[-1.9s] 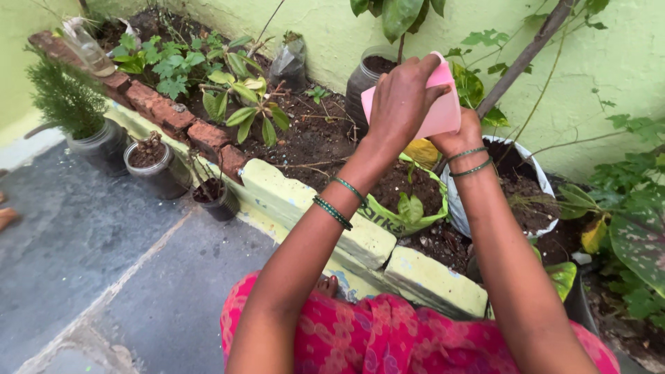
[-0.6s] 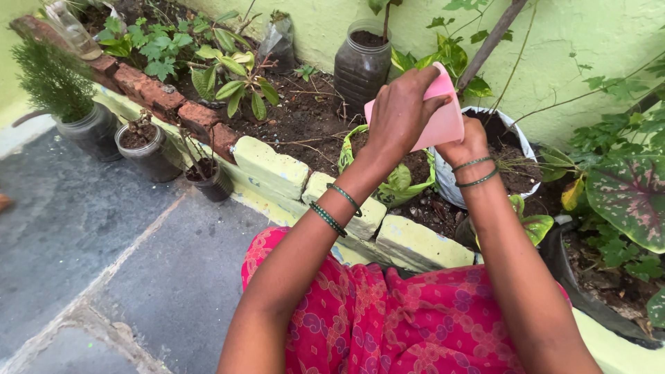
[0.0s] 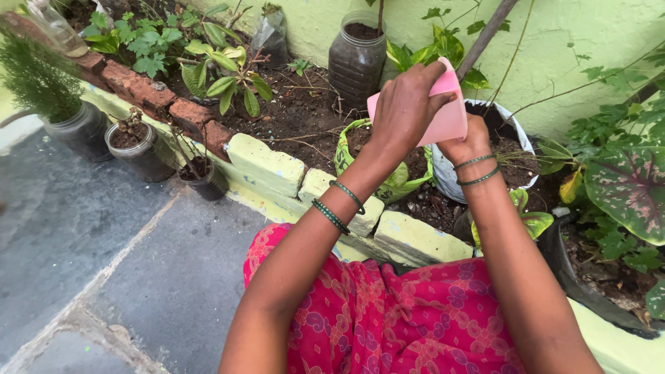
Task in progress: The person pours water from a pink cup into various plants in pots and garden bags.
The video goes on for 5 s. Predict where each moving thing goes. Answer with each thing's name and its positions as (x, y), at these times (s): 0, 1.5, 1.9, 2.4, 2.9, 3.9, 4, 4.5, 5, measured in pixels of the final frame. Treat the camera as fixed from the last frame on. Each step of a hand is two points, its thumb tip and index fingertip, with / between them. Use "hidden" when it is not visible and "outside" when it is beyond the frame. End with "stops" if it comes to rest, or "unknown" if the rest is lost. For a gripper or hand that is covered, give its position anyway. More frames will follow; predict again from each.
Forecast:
pink plastic cup: (424, 105) (413, 110) (404, 107) (397, 102) (395, 102) (391, 100) (391, 100) (390, 101) (388, 87)
left hand: (454, 96)/(440, 71) (443, 101)/(429, 78) (434, 97)/(419, 76) (427, 92)/(410, 68) (424, 92)/(409, 70) (418, 92)/(405, 70) (418, 91)/(405, 69) (417, 92)/(404, 69) (416, 75)/(400, 53)
right hand: (455, 106)/(445, 94) (446, 110)/(437, 97) (438, 107)/(430, 95) (432, 99)/(421, 85) (429, 102)/(419, 87) (425, 99)/(412, 85) (425, 99)/(412, 85) (422, 100)/(412, 88) (421, 85)/(412, 71)

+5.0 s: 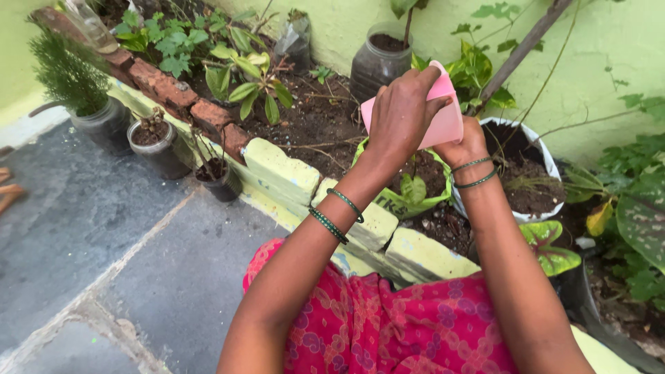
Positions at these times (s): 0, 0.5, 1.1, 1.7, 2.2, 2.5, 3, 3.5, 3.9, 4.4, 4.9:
pink plastic cup: (418, 110) (406, 52) (368, 23) (352, 20) (351, 20) (351, 21) (350, 18) (344, 16) (347, 20) (358, 22) (357, 18)
left hand: (449, 100)/(434, 77) (434, 38)/(419, 14) (388, 6)/outside (374, 5)/outside (374, 8)/outside (376, 10)/outside (376, 7)/outside (370, 5)/outside (373, 9)/outside (384, 8)/outside (381, 5)/outside
right hand: (448, 105)/(440, 90) (440, 59)/(431, 46) (403, 37)/(394, 30) (390, 30)/(380, 21) (389, 35)/(379, 24) (389, 37)/(379, 25) (389, 33)/(377, 21) (382, 32)/(372, 21) (385, 35)/(374, 24) (398, 39)/(388, 28) (397, 36)/(386, 24)

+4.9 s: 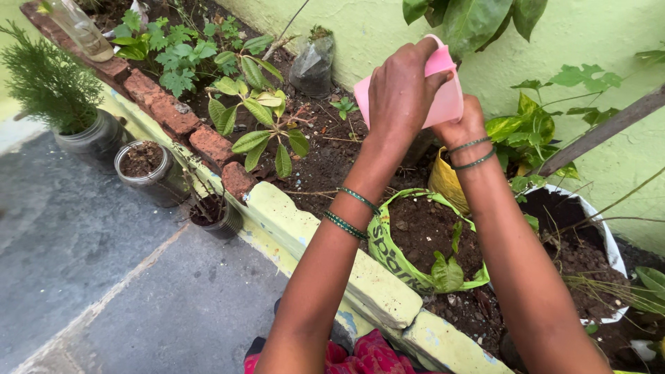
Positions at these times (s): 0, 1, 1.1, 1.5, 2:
pink plastic cup: (415, 85) (367, 73) (363, 74) (346, 74) (339, 72)
left hand: (450, 75)/(431, 51) (403, 63)/(381, 46) (399, 63)/(377, 46) (381, 58)/(359, 37) (377, 54)/(354, 36)
right hand: (450, 87)/(438, 73) (406, 72)/(395, 61) (402, 73)/(391, 62) (389, 69)/(378, 58) (386, 63)/(372, 52)

